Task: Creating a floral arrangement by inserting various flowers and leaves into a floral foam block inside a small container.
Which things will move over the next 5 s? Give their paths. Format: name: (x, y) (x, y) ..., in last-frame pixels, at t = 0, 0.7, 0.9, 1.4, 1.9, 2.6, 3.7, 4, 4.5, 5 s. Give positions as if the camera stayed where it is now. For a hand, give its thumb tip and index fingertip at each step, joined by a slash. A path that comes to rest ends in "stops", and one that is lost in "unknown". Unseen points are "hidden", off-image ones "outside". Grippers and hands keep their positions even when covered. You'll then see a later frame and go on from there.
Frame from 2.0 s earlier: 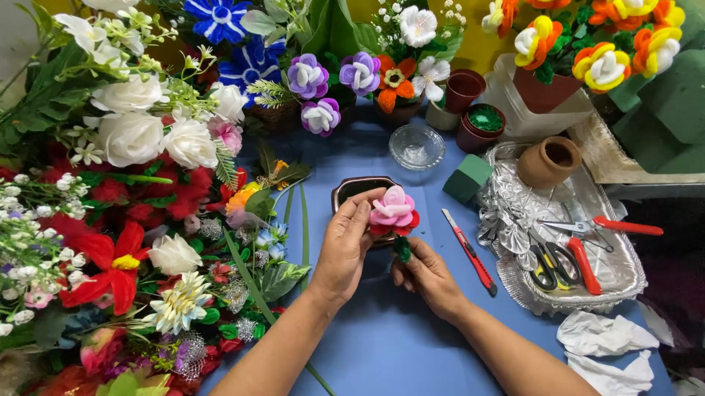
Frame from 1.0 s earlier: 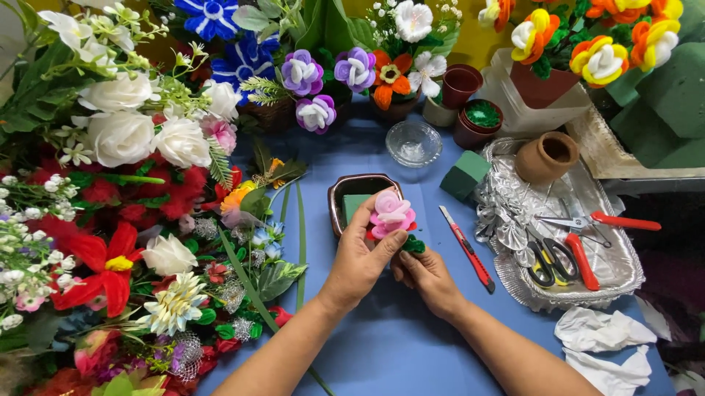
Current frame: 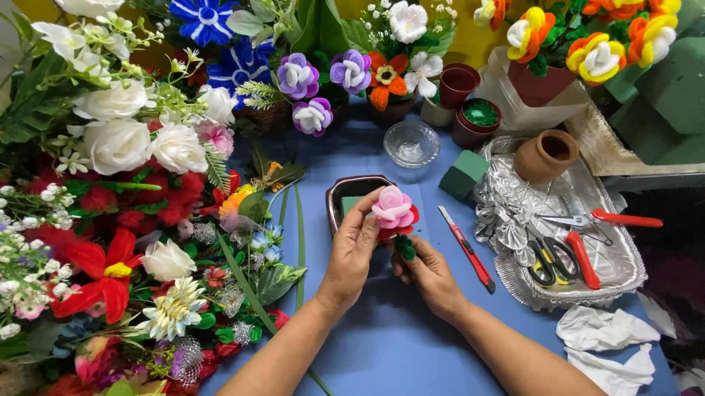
pink and red pipe-cleaner rose: (394, 212) (399, 207) (404, 207) (391, 212) (368, 200) (372, 199) stops
left hand: (373, 215)/(384, 188) (356, 215)/(365, 184) (398, 230)/(391, 195) (397, 228)/(399, 231) (381, 214)/(389, 211) (386, 218)/(396, 214) (396, 224)/(397, 216) (395, 226)/(393, 214) (387, 221)/(394, 217) (380, 224)/(391, 222)

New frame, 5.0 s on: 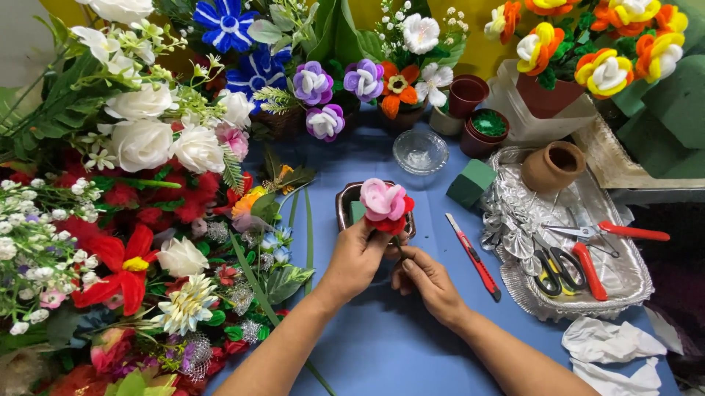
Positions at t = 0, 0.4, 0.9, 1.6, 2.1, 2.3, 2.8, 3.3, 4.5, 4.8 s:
pink and red pipe-cleaner rose: (386, 206) (379, 202) (361, 192) (385, 199) (384, 200) (385, 202) (381, 200) (382, 200) (390, 208) (396, 208)
left hand: (391, 228)/(402, 226) (390, 220)/(400, 225) (376, 209)/(385, 220) (383, 215)/(398, 213) (392, 218)/(398, 226) (394, 219)/(400, 225) (387, 218)/(399, 223) (391, 217)/(401, 222) (387, 226)/(396, 223) (399, 232)/(407, 230)
right hand: (407, 263)/(392, 255) (406, 261)/(391, 260) (405, 265)/(395, 270) (412, 255)/(397, 261) (407, 258)/(392, 262) stops

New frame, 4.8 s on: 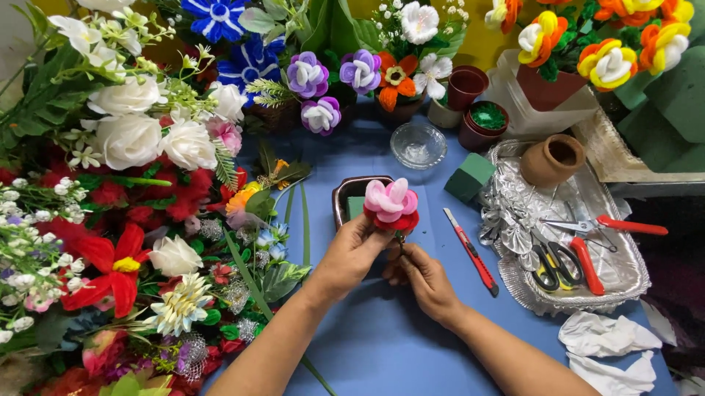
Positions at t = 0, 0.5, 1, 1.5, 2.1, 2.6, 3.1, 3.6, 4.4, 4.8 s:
pink and red pipe-cleaner rose: (391, 206) (408, 203) (386, 212) (376, 203) (391, 213) (390, 214) (409, 205) (417, 202) (403, 209) (390, 204)
left hand: (395, 231)/(403, 229) (407, 248)/(414, 233) (392, 232)/(409, 229) (387, 226)/(397, 222) (394, 232)/(404, 232) (393, 231)/(405, 231) (390, 234)/(404, 209) (394, 230)/(416, 232) (403, 241)/(411, 228) (406, 232)/(408, 228)
right hand: (402, 257)/(387, 259) (405, 256)/(391, 260) (401, 261)/(386, 262) (401, 260)/(387, 263) (401, 261)/(390, 268) (399, 261)/(388, 264) (395, 262)/(392, 268) (400, 261)/(394, 268) (396, 265)/(392, 277) (395, 261)/(386, 262)

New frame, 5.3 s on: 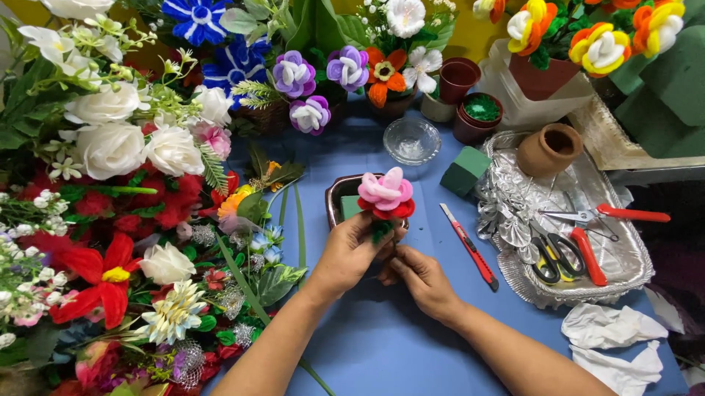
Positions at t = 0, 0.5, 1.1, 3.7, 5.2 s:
pink and red pipe-cleaner rose: (386, 196) (381, 193) (406, 187) (453, 136) (431, 143)
left hand: (398, 228)/(401, 224) (390, 232)/(400, 233) (403, 242)/(400, 221) outside/(600, 373) (321, 195)/(311, 185)
right hand: (393, 260)/(381, 264) (391, 261)/(378, 266) (407, 254)/(390, 253) (444, 205)/(434, 206) (434, 213)/(423, 211)

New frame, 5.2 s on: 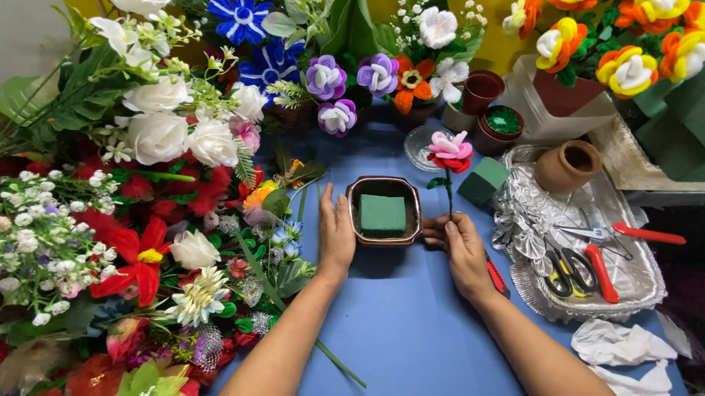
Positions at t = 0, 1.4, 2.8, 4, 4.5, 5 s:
pink and red pipe-cleaner rose: (449, 153) (420, 219) (428, 222) stops
left hand: (340, 197)/(329, 186) (394, 211)/(413, 211) (393, 210)/(419, 221) (408, 223)/(425, 214) (406, 221)/(424, 219) (410, 228)/(421, 212)
right hand: (449, 221)/(437, 219) (437, 235)/(424, 237) (427, 250)/(418, 256) (427, 261)/(418, 264) (430, 261)/(418, 258) (425, 258)/(417, 264)

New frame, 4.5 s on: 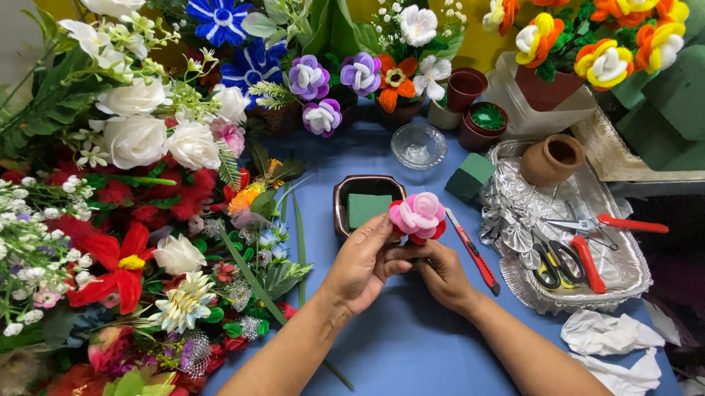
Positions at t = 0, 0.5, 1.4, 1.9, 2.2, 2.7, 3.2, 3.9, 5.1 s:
pink and red pipe-cleaner rose: (419, 218) (417, 215) (419, 229) (408, 240) (399, 242) (434, 215) (443, 181) (439, 203) (422, 224)
left hand: (393, 217)/(411, 214) (396, 224)/(408, 207) (398, 219)/(413, 210) (381, 213)/(405, 207) (406, 233)/(411, 211) (382, 209)/(386, 183) (348, 210)/(337, 178) (369, 209)/(370, 176) (425, 240)/(417, 195)
right hand: (420, 257)/(407, 255) (414, 254)/(407, 261) (419, 254)/(412, 259) (423, 253)/(414, 254) (418, 251)/(409, 250) (425, 245)/(417, 250) (426, 231)/(414, 231) (421, 240)/(411, 238) (420, 257)/(408, 247)

